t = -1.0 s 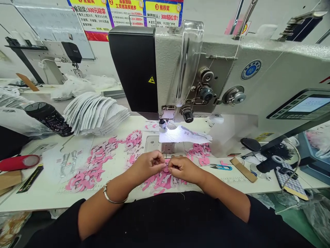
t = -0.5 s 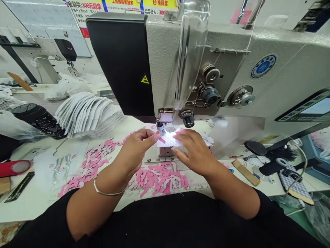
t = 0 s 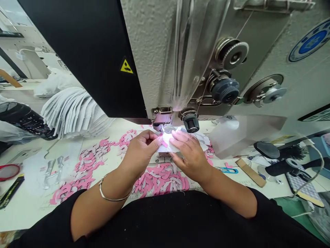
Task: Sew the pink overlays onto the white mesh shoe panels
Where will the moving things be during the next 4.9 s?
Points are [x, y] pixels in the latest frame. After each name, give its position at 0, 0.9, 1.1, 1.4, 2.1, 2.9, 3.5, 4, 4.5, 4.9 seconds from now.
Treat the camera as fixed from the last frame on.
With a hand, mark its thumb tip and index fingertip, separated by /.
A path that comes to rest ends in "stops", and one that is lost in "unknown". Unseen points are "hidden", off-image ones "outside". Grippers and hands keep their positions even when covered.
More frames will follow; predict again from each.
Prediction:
white mesh shoe panel: [179, 141] [178, 140] [177, 140] [175, 140] [174, 139] stops
curved pink overlay: [160, 140] [160, 140] [160, 139] [164, 139] [164, 136] [163, 137] [165, 135] stops
left hand: [162, 138]/[157, 141] [162, 137]/[158, 139] [162, 137]/[157, 138] [165, 138]/[160, 133] [165, 135]/[159, 132] [164, 137]/[161, 131] [164, 137]/[163, 132] stops
right hand: [172, 152]/[170, 140] [174, 151]/[165, 144] [174, 151]/[165, 144] [176, 150]/[168, 146] [176, 148]/[169, 144] [180, 147]/[170, 143] [180, 146]/[169, 142] [179, 147]/[168, 141] [178, 148]/[167, 140] [172, 152]/[163, 138]

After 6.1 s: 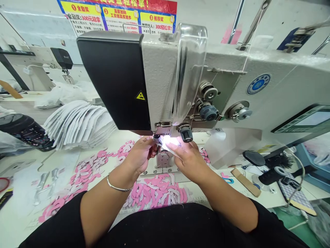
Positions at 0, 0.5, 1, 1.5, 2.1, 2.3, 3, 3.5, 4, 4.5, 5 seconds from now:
white mesh shoe panel: [170, 143] [171, 156] [177, 162] [178, 158] [181, 152] [182, 153] [175, 152] [175, 152] [172, 153] stops
curved pink overlay: [162, 141] [155, 165] [161, 186] [164, 186] [166, 174] [166, 175] hidden hidden [163, 173] [160, 173] [159, 174]
curved pink overlay: hidden hidden hidden hidden hidden [101, 161] [163, 180] [160, 171] [161, 153] stops
left hand: [160, 137]/[156, 145] [146, 153]/[152, 155] [149, 149]/[143, 153] [134, 161]/[132, 167] [108, 163]/[107, 162] [100, 166]/[100, 166] [154, 186]/[163, 171] [159, 174]/[159, 162] [163, 150]/[157, 150] stops
right hand: [177, 154]/[167, 144] [180, 158]/[167, 154] [183, 173]/[171, 171] [193, 173]/[191, 160] [199, 169]/[195, 167] [198, 170]/[195, 168] [159, 190]/[162, 195] [160, 177]/[164, 188] [172, 160]/[169, 154] [173, 158]/[166, 154] [173, 158]/[166, 155]

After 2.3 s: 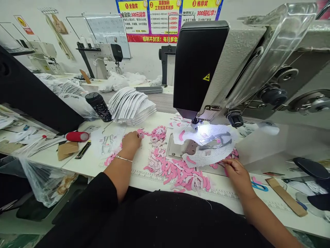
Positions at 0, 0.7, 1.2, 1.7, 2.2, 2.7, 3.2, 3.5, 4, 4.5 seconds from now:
white mesh shoe panel: [210, 144] [211, 138] [211, 138] [206, 139] [205, 139] [204, 139] [203, 140] [203, 140] [206, 138] [206, 139]
curved pink overlay: [191, 161] hidden hidden [196, 153] [193, 152] [192, 153] [192, 155] [193, 157] [206, 159] [207, 160]
curved pink overlay: [140, 135] [197, 157] [196, 149] [196, 136] [197, 136] [197, 136] [196, 135] [198, 134] [201, 130] [200, 130]
left hand: [140, 139]/[139, 139] [187, 161]/[197, 151] [196, 151]/[195, 142] [199, 133]/[192, 133] [198, 134]/[191, 134] [197, 133]/[191, 133] [197, 133]/[191, 134] [198, 132]/[193, 129] [200, 129]/[195, 128] [202, 131]/[196, 127]
right hand: [226, 164]/[221, 161] [196, 162]/[195, 168] [197, 153]/[197, 163] [205, 145]/[203, 138] [206, 143]/[201, 138] stops

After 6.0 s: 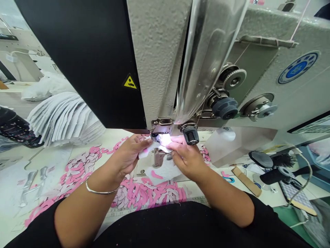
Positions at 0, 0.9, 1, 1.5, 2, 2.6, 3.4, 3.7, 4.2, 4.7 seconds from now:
white mesh shoe panel: [166, 152] [162, 160] [161, 160] [160, 159] [157, 162] [163, 151] [166, 147] [167, 148] [166, 148] [173, 147]
curved pink overlay: hidden hidden hidden hidden hidden hidden hidden hidden [108, 148] [152, 175]
left hand: [156, 140]/[153, 143] [162, 146]/[161, 149] [162, 146]/[161, 148] [160, 141]/[158, 144] [149, 157]/[144, 165] [159, 147]/[156, 146] [117, 161]/[118, 157] [116, 160]/[118, 158] [112, 150]/[112, 151] [148, 187]/[153, 183]
right hand: [174, 151]/[167, 146] [166, 161]/[161, 148] [166, 161]/[160, 148] [170, 153]/[161, 147] [171, 152]/[161, 146] [176, 149]/[170, 144] [184, 156]/[177, 151] [183, 156]/[178, 151] [185, 159]/[178, 155] [157, 178]/[161, 183]

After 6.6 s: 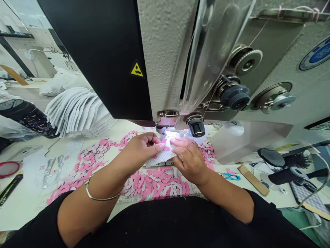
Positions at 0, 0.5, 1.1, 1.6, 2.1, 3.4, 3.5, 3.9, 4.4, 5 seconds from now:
white mesh shoe panel: [173, 145] [172, 146] [170, 146] [170, 145] [169, 146] [169, 142] [169, 141] [174, 139] stops
curved pink overlay: [164, 146] [166, 145] [168, 141] [169, 138] [169, 139] [168, 135] [168, 134] hidden hidden hidden
left hand: [165, 144]/[160, 148] [166, 143]/[159, 146] [168, 140]/[167, 142] [168, 140]/[167, 141] [170, 141]/[171, 137] [158, 148]/[160, 149] [156, 145]/[156, 148] [153, 132]/[150, 135] [156, 135]/[152, 140] [156, 132]/[153, 137]
right hand: [177, 154]/[169, 151] [176, 154]/[166, 149] [179, 147]/[170, 148] [178, 143]/[172, 145] [180, 142]/[173, 144] [180, 141]/[169, 140] [178, 143]/[168, 141] [174, 155]/[166, 142] [171, 154]/[165, 140] [174, 152]/[167, 144]

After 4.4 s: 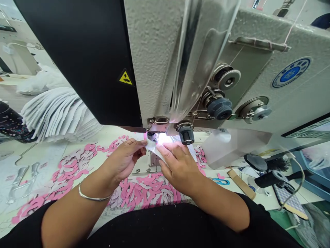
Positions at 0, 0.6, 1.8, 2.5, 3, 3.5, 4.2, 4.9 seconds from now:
white mesh shoe panel: [164, 145] [164, 143] [159, 158] [168, 167] hidden hidden [160, 161] [159, 162]
curved pink overlay: hidden hidden [174, 174] [192, 197] hidden hidden [176, 188] hidden
curved pink overlay: hidden hidden [170, 156] [183, 172] hidden hidden hidden hidden
curved pink overlay: hidden hidden [142, 156] [152, 170] hidden hidden [151, 171] [152, 175]
curved pink overlay: hidden hidden hidden hidden hidden [66, 192] [126, 153] [155, 150]
left hand: [147, 141]/[143, 146] [148, 138]/[144, 142] [134, 176]/[140, 169] [143, 207]/[153, 195] [70, 183]/[72, 182] [67, 198]/[65, 196] [127, 157]/[124, 155] [156, 148]/[150, 149]
right hand: [162, 161]/[156, 146] [165, 158]/[158, 150] [171, 161]/[167, 148] [182, 168]/[179, 156] unknown

